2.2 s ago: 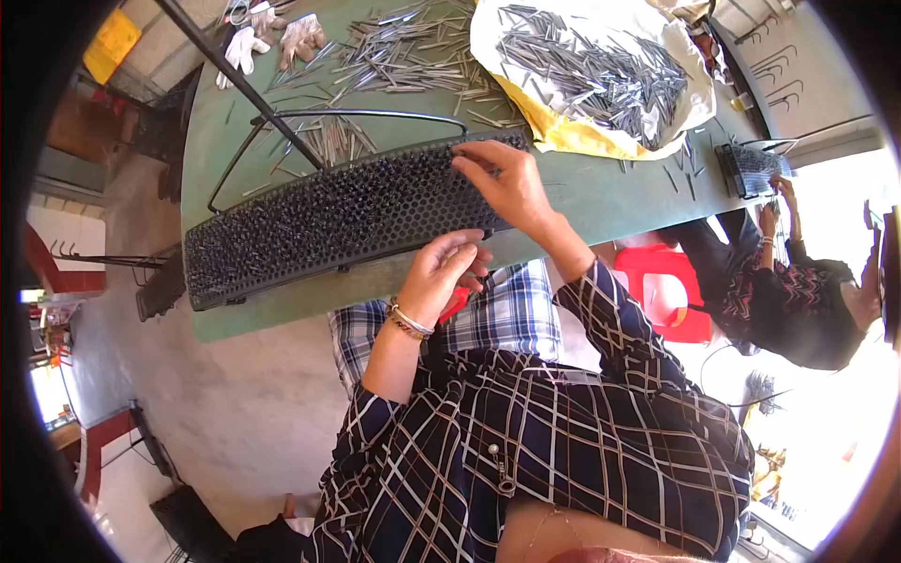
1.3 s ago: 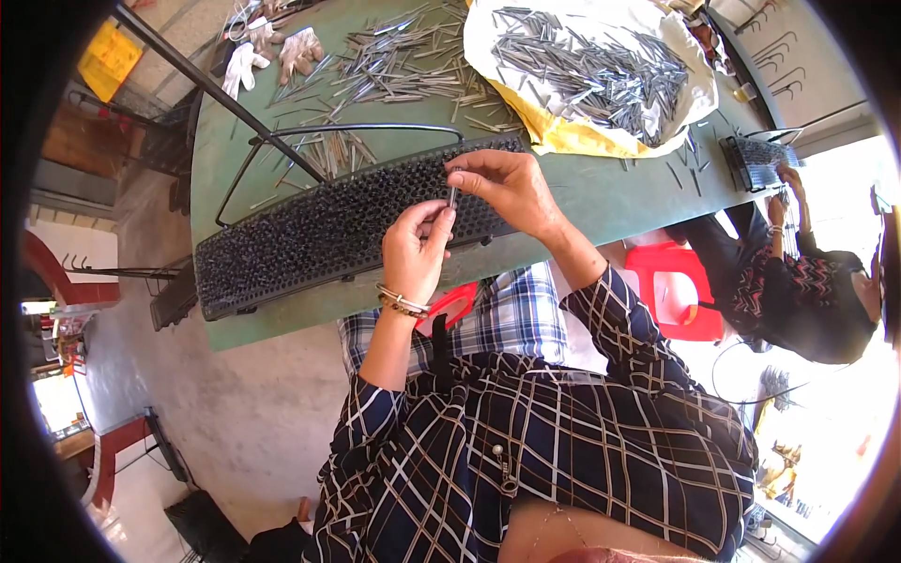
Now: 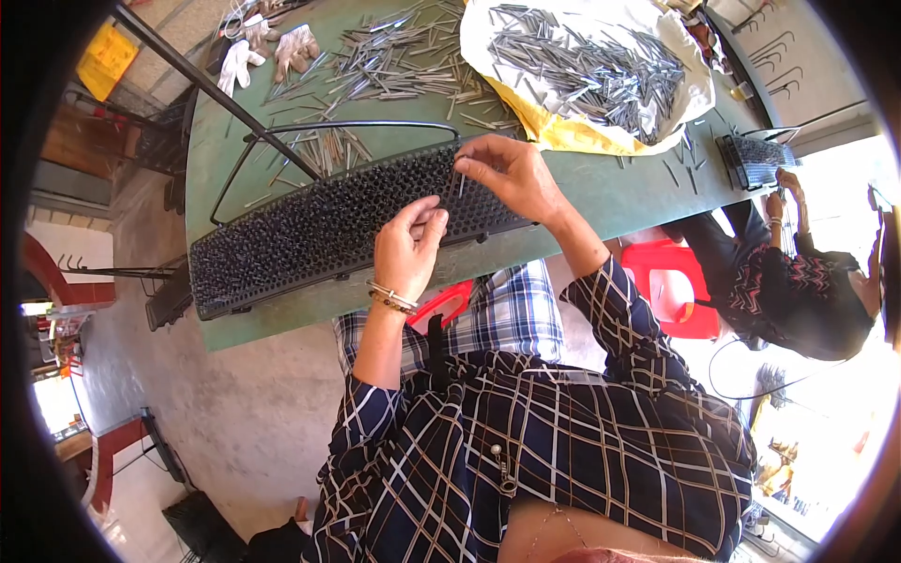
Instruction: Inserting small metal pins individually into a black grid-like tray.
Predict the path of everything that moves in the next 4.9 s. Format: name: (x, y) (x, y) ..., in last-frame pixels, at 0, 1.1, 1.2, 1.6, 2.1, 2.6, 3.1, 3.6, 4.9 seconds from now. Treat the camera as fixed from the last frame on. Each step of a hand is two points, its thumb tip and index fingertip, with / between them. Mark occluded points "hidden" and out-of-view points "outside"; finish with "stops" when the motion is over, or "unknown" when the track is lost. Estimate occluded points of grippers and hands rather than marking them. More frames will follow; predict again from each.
left hand: (445, 216)/(443, 204) (464, 257)/(466, 245) (462, 257)/(464, 246) (462, 193)/(464, 180) (517, 66)/(497, 70) (524, 65)/(502, 63) (524, 69)/(519, 75) (580, 107)/(550, 64) (558, 98)/(549, 86)
right hand: (461, 170)/(461, 163) (452, 184)/(452, 174) (450, 187)/(449, 177) (505, 179)/(506, 165) (607, 136)/(608, 129) (563, 62)/(580, 64) (570, 108)/(570, 79) (607, 88)/(607, 80) (590, 196)/(592, 188)

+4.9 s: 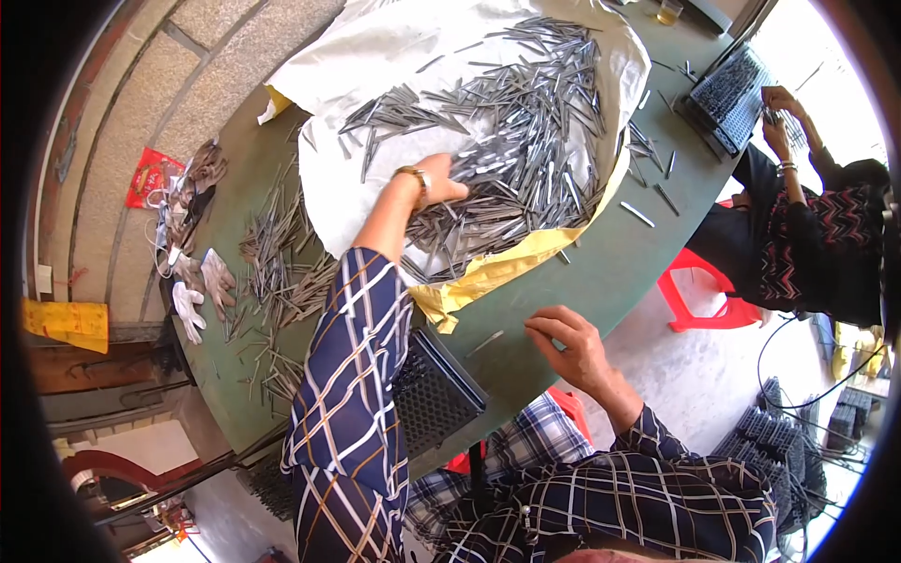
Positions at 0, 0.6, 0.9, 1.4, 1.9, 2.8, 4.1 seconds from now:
bundle of metal pins: (476, 160) (395, 151) (408, 146) (387, 88) (373, 139) (386, 171) (414, 477)
left hand: (462, 196)/(449, 179) (427, 159)/(419, 157) (434, 155)/(423, 153) (417, 99)/(414, 101) (405, 136)/(410, 147) (416, 197)/(409, 206) (429, 482)/(436, 473)
right hand: (535, 333)/(534, 324) (539, 336)/(538, 327) (544, 335)/(542, 326) (536, 341)/(535, 332) (526, 330)/(520, 320) (433, 165)/(430, 166) (400, 451)/(399, 439)

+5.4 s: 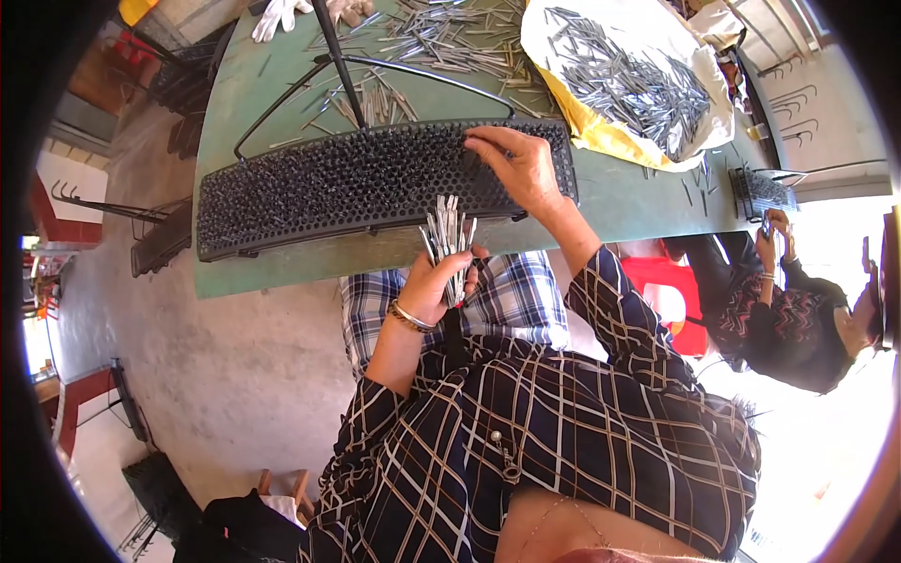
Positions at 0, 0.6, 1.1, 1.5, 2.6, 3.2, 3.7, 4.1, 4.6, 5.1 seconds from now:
left hand: (464, 256)/(472, 239) (466, 256)/(472, 243) (464, 258)/(473, 245) (464, 261)/(475, 250) (462, 260)/(473, 253) stops
right hand: (476, 146)/(474, 132) (480, 150)/(476, 136) (473, 162)/(467, 148) (469, 171)/(470, 162) (476, 138)/(476, 136) (462, 156)/(457, 146) (461, 164)/(454, 154) (463, 167)/(453, 155) (472, 171)/(457, 155) (463, 179)/(451, 162)

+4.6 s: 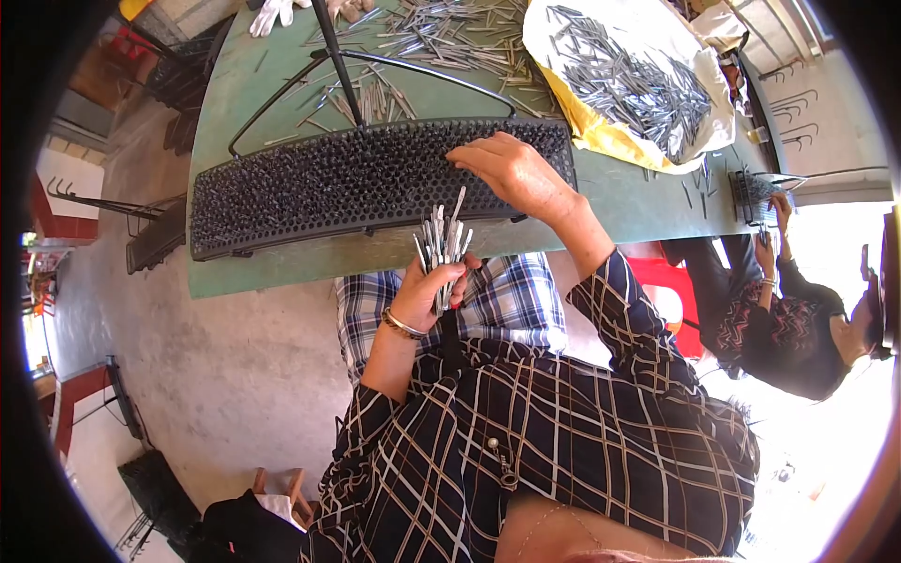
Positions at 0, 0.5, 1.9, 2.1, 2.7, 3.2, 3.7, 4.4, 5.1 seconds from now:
single metal pin: hidden hidden hidden hidden hidden (456, 192) (459, 166) hidden hidden
left hand: (460, 269)/(470, 264) (460, 267)/(471, 263) (456, 269)/(469, 265) (458, 266)/(472, 262) (462, 266)/(471, 259) (463, 260)/(468, 255) (465, 264)/(473, 260) (467, 267)/(470, 260) (463, 268)/(468, 243)
right hand: (470, 172)/(455, 156) (461, 180)/(448, 163) (456, 185)/(453, 171) (461, 172)/(458, 163) (445, 178)/(442, 165) (467, 171)/(465, 169) (465, 156)/(464, 145) (457, 178)/(456, 166) (463, 164)/(458, 169)

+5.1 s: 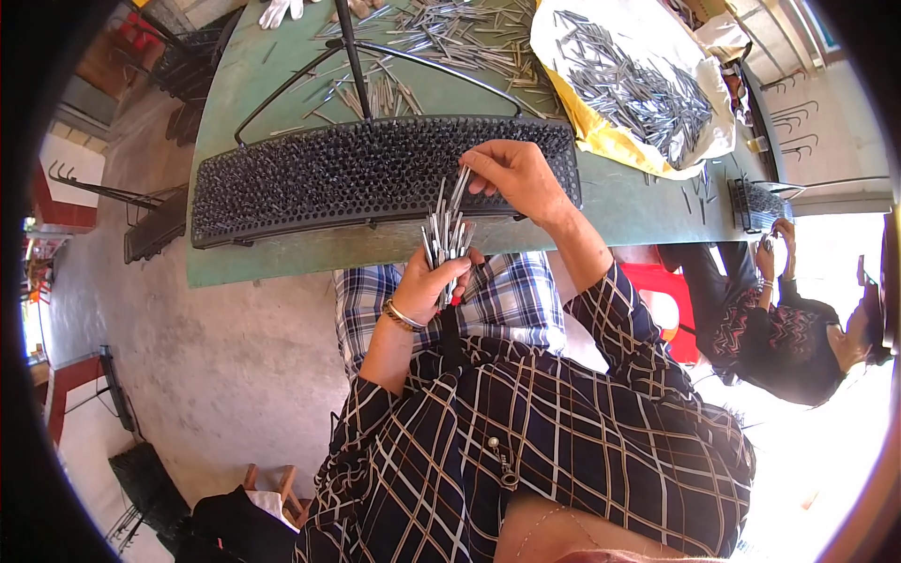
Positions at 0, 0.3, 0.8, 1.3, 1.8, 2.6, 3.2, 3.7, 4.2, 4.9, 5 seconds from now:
few metal pins: (460, 187) (465, 176) (490, 152) (481, 155) (475, 163) (475, 163) hidden hidden hidden hidden hidden
left hand: (464, 263)/(469, 240) (461, 257)/(466, 251) (454, 258)/(449, 238) (454, 258)/(450, 239) (454, 258)/(450, 235) (453, 258)/(451, 234) (453, 256)/(451, 232) (453, 256)/(451, 224) (452, 257)/(449, 228) stops
right hand: (467, 160)/(462, 165) (475, 152)/(472, 156) (505, 131)/(502, 132) (491, 139)/(493, 134) (488, 149)/(488, 142) (491, 157)/(485, 147) (491, 160)/(486, 147) (493, 163)/(491, 149) (484, 164)/(482, 154) (475, 165)/(472, 149) (468, 172)/(466, 153)

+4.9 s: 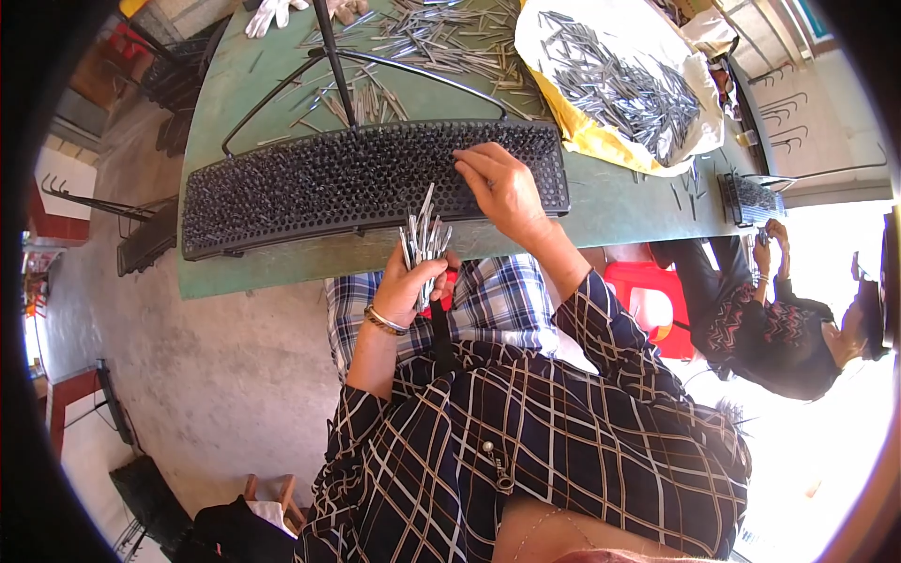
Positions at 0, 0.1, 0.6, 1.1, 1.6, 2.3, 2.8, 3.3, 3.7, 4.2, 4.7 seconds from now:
bundle of metal pins: (424, 243) (422, 245) (415, 248) (396, 260) (395, 267) (420, 267) (412, 263) (409, 262) (409, 261) (412, 259) (404, 259)
left hand: (441, 263)/(438, 236) (440, 264)/(436, 239) (432, 265)/(429, 246) (411, 276)/(420, 259) (403, 287)/(410, 261) (433, 284)/(443, 250) (428, 279)/(438, 257) (428, 277)/(436, 264) (429, 276)/(435, 257) (432, 275)/(438, 265) (425, 271)/(433, 263)
right hand: (462, 169)/(459, 153) (455, 176)/(452, 157) (454, 193)/(447, 182) (429, 229)/(412, 216) (422, 233)/(399, 221) (424, 184)/(426, 171) (423, 185)/(423, 174) (420, 193)/(420, 179) (421, 193)/(419, 179) (419, 201)/(431, 202) (425, 191)/(429, 184)

